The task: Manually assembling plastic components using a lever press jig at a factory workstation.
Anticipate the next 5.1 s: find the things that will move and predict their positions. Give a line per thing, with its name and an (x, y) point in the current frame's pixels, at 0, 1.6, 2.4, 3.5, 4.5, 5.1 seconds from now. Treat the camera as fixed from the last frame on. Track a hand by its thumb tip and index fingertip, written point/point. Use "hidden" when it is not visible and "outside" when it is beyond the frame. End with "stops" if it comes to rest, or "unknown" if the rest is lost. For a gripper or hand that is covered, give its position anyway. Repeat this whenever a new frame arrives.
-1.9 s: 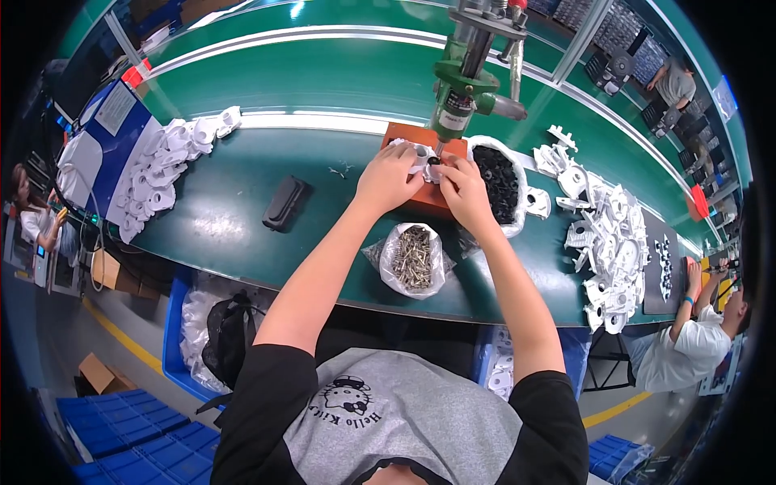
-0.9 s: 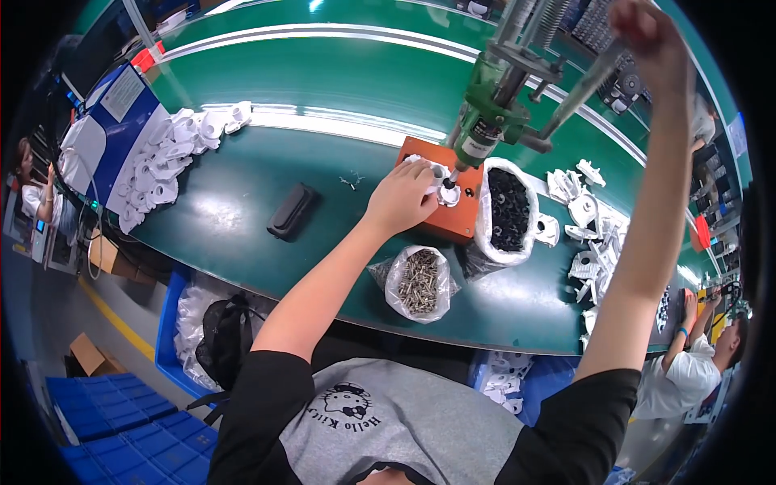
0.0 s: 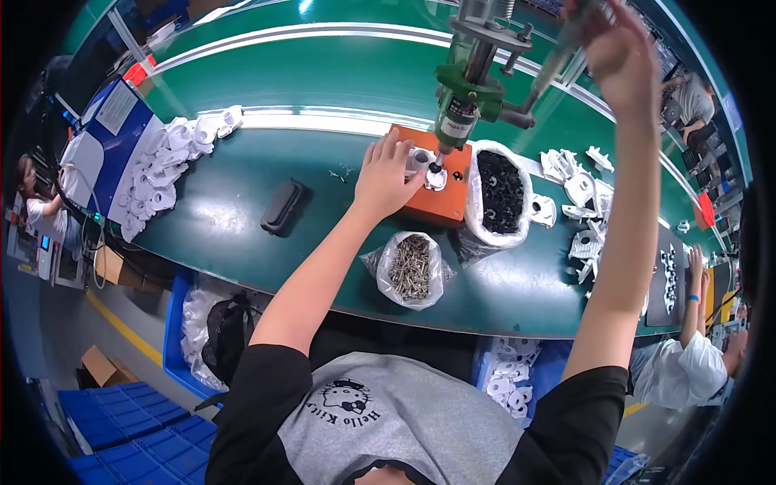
white plastic housing assembly: (423, 167) (412, 61) (543, 106) stops
metal press lever with red knob: (552, 65) (529, 57) stops
white plastic housing with tube socket: (230, 119) (230, 119) (233, 111) (250, 182) (426, 321) (436, 291)
white plastic cover with round hole: hidden (564, 261) (547, 276) (542, 265) (428, 311) (421, 287)
left hand: (417, 170)/(408, 143) (328, 91)/(326, 86) (239, 140)/(225, 129) (246, 176)/(245, 167) (404, 293)/(412, 289) (399, 292)/(390, 272)
right hand: (649, 15)/(623, 1) (550, 272)/(553, 264) (549, 274)/(559, 264) (530, 273)/(555, 257) (405, 340)/(428, 273) (437, 297)/(459, 238)

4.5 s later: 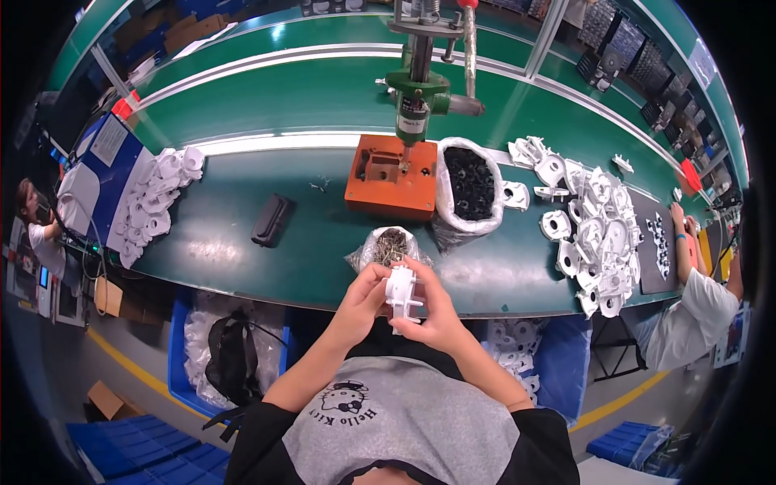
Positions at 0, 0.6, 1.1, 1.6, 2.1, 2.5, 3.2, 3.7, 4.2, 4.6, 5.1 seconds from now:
white plastic housing with tube socket: (395, 287) (394, 256) (381, 190) (400, 162) (391, 165) stops
white plastic cover with round hole: (409, 295) (399, 273) (378, 198) hidden hidden hidden hidden hidden hidden hidden hidden
left hand: (383, 280)/(391, 276) (378, 280)/(368, 263) (359, 216)/(360, 199) (383, 180)/(380, 169) (383, 182)/(384, 174) stops
right hand: (390, 325)/(404, 259) (415, 280)/(428, 223) (458, 198)/(458, 189) (462, 198)/(465, 194) (466, 196)/(469, 194) (420, 169)/(425, 167) (411, 166)/(412, 167) (411, 165)/(413, 166) (409, 168)/(414, 164) (398, 248)/(398, 237) (388, 268)/(388, 261)

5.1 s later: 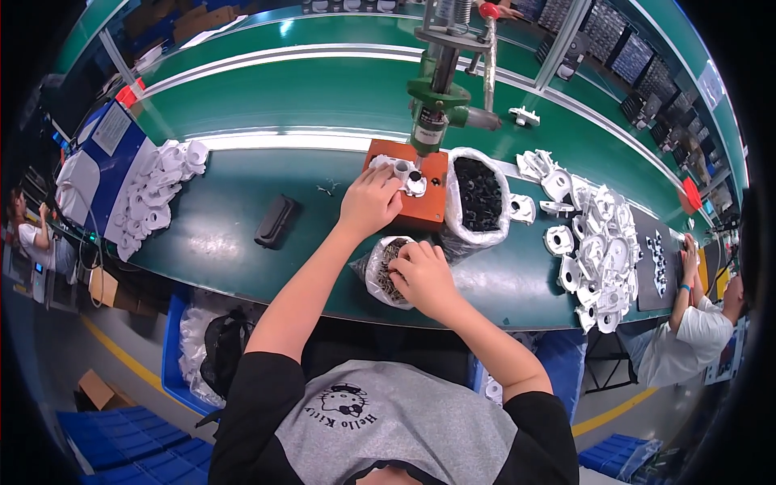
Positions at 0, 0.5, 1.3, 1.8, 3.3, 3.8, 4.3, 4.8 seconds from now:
right hand: (394, 276)/(394, 269) (394, 272)/(399, 268) (403, 275)/(406, 271) (411, 271)/(408, 265) (422, 170)/(424, 166) (425, 178)/(424, 173) (423, 187)/(418, 174) (527, 125)/(522, 112)

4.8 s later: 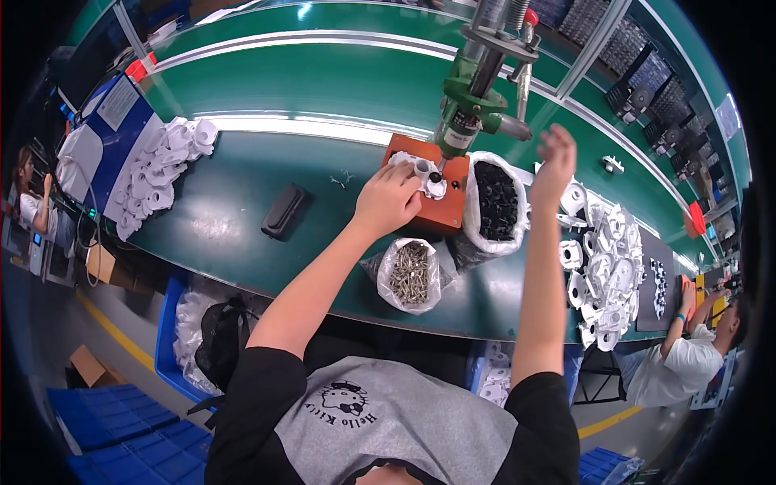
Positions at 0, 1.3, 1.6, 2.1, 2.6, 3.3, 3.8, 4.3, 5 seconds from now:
metal press lever with red knob: (525, 73) (512, 202) (520, 194) (531, 74) stops
white plastic housing with tube socket: (422, 172) (442, 171) (438, 176) (433, 176) (430, 174) (430, 165) (419, 73) stops
small black plastic piece: (435, 177) (435, 177) (435, 177) (435, 177) (433, 176) (425, 158) hidden hidden hidden
white plastic cover with round hole: (539, 220) (539, 220) (539, 220) (539, 220) (524, 279) stops
left hand: (414, 194)/(413, 184) (410, 192)/(412, 184) (407, 190)/(410, 181) (407, 190)/(409, 174) (414, 178)/(408, 152) (418, 168)/(392, 160) (361, 122)/(329, 93) (155, 200)/(132, 201) (173, 201)/(153, 193)
right hand: (555, 139)/(551, 125) (466, 320)/(473, 311) (463, 330)/(471, 302) (546, 77)/(537, 73) (526, 264)/(529, 255) (527, 272)/(527, 268) stops

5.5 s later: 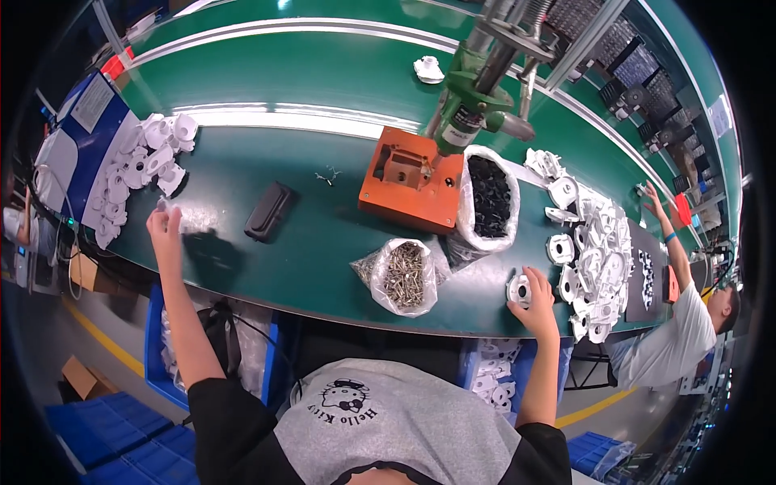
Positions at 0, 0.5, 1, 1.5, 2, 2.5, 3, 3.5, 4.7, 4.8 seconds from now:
white plastic housing with tube socket: (164, 211) (384, 248) (438, 267) (406, 293) (425, 237) (281, 232) (272, 234) (272, 261) (314, 245) (331, 247)
white plastic cover with round hole: (520, 290) (511, 298) (527, 308) (479, 321) (493, 269) (302, 255) (286, 257) (288, 289) (314, 281) (333, 288)
white plastic cover with round hole: hidden hidden hidden hidden (551, 155) (551, 155) (542, 159) (538, 181) (552, 191) (560, 220)
left hand: (176, 210)/(168, 211) (334, 232)/(394, 212) (413, 249)/(432, 242) (438, 306)/(440, 267) (446, 297)/(406, 231) (279, 247)/(258, 223) (265, 249)/(245, 225) (263, 275)/(245, 243) (322, 271)/(301, 233) (341, 273)/(312, 236)
right hand: (511, 304)/(526, 270) (488, 292)/(490, 251) (504, 292)/(490, 247) (414, 317)/(444, 260) (475, 282)/(457, 222) (561, 140)/(570, 138) (543, 165)/(552, 153) (535, 183)/(543, 167) (546, 194)/(560, 169) (547, 228)/(565, 208)

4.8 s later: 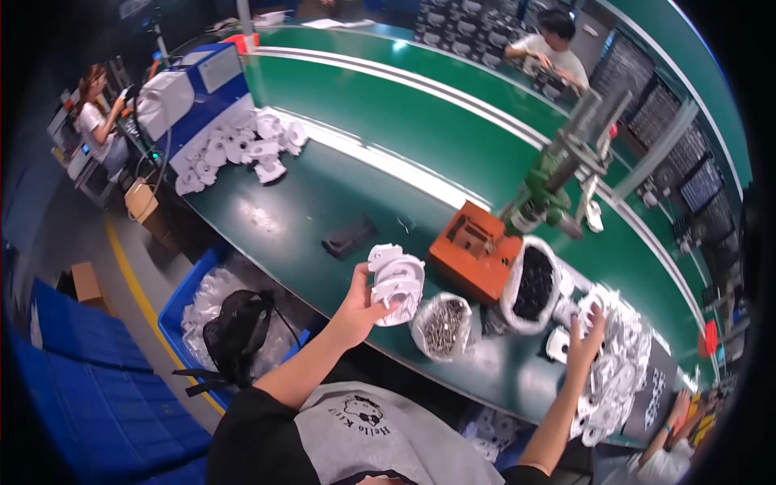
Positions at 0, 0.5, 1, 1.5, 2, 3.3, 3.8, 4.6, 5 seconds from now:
white plastic housing with tube socket: (395, 278) (464, 330) (457, 338) (455, 343) (459, 350) (456, 252) (479, 235) stops
white plastic cover with round hole: (396, 299) (461, 349) (466, 351) (464, 352) (468, 357) (454, 263) hidden hidden hidden
left hand: (393, 303)/(380, 265) (463, 350)/(460, 312) (449, 354)/(449, 317) (454, 356)/(454, 327) (456, 362)/(454, 338) (439, 264)/(433, 252) (466, 246)/(467, 240) (465, 256)/(467, 249) (467, 253)/(465, 247)
right hand: (574, 321)/(595, 306) (449, 361)/(500, 321) (472, 346)/(479, 317) (435, 375)/(466, 322) (441, 378)/(473, 328) (529, 304)/(539, 290) (512, 275)/(519, 268) (491, 247)/(493, 243) (490, 243)/(500, 234)

